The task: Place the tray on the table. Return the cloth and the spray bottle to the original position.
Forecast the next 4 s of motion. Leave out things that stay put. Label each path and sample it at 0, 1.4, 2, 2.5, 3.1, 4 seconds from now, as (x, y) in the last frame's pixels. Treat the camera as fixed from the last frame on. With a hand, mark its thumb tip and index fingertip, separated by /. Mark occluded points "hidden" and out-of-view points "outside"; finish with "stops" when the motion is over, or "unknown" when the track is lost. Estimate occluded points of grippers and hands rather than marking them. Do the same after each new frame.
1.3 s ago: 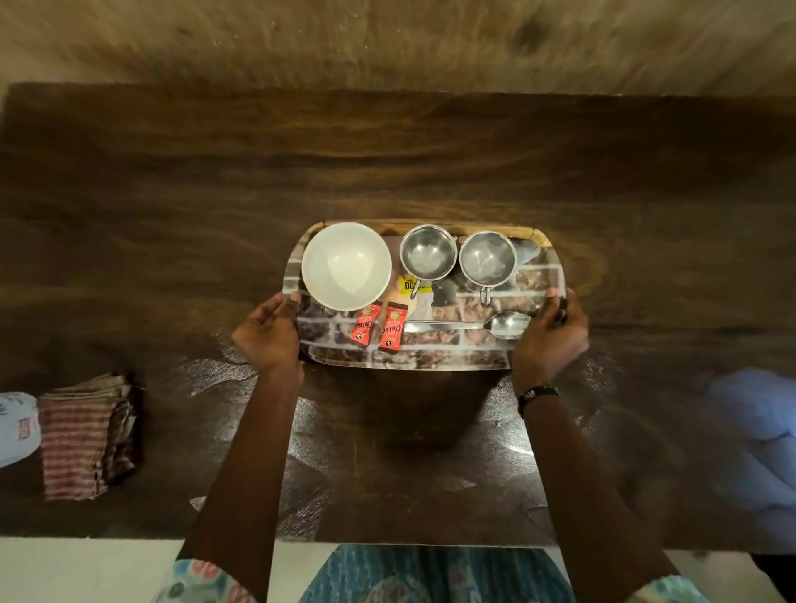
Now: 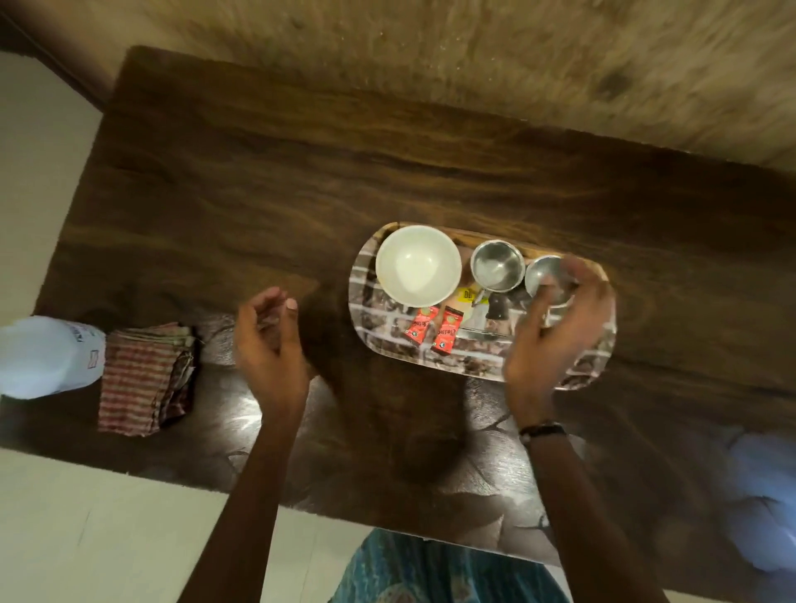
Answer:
white spray bottle with black trigger: (37, 357) (32, 347) (205, 319) (642, 278) outside outside
red checkered cloth: (147, 379) (144, 380) (303, 289) (784, 293) outside outside
left hand: (288, 300)/(278, 290) outside (167, 247)/(184, 243) outside outside outside
right hand: (552, 279)/(565, 263) (165, 401)/(129, 383) (323, 344)/(299, 299) (761, 350)/(795, 290) outside outside

